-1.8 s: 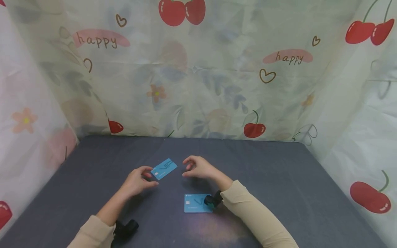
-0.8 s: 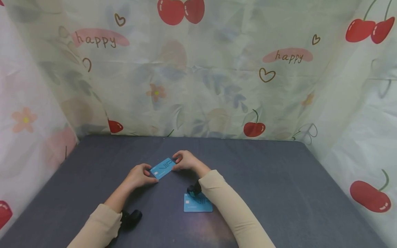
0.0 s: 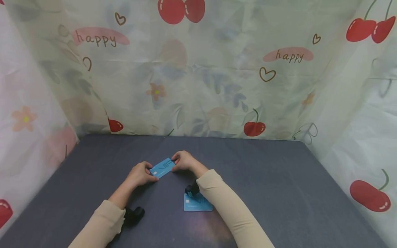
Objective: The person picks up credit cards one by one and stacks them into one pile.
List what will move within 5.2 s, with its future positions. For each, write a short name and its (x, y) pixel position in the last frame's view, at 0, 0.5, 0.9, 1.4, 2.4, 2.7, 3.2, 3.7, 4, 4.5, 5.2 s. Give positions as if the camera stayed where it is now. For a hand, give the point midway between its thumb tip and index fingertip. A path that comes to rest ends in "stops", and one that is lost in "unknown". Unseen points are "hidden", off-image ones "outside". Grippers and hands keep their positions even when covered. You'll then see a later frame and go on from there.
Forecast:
light blue VIP credit card: (163, 168) (162, 168) (163, 168) (163, 167) (168, 163) (170, 163) (173, 162) (175, 163) (176, 164) (179, 165) (183, 167)
left hand: (156, 172) (156, 171) (157, 171) (157, 169) (159, 164) (160, 163) (163, 163) (165, 164) (166, 164) (168, 165) (171, 167)
right hand: (173, 164) (173, 164) (173, 164) (174, 164) (179, 160) (181, 160) (184, 159) (186, 160) (188, 161) (191, 162) (194, 164)

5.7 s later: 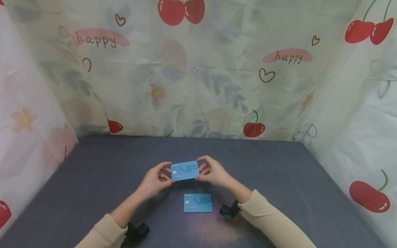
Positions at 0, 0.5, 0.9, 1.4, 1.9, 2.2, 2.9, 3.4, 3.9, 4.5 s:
light blue VIP credit card: (185, 171) (187, 173) (190, 175) (192, 177) (193, 178) (193, 180) (194, 182) (195, 184) (196, 188) (197, 192)
left hand: (173, 170) (176, 172) (178, 174) (179, 175) (181, 177) (181, 178) (182, 181) (184, 183) (185, 186) (186, 190)
right hand: (197, 168) (199, 170) (201, 172) (203, 174) (204, 176) (204, 177) (206, 179) (206, 181) (207, 184) (208, 188)

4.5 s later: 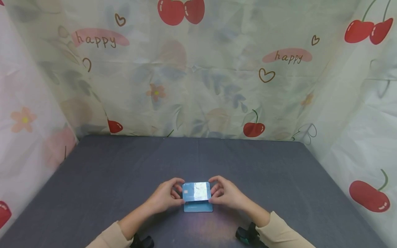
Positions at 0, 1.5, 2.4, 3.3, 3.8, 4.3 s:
light blue VIP credit card: (197, 192) (198, 198) (198, 201) stops
left hand: (186, 190) (186, 197) (187, 199) stops
right hand: (208, 188) (210, 196) (210, 198) stops

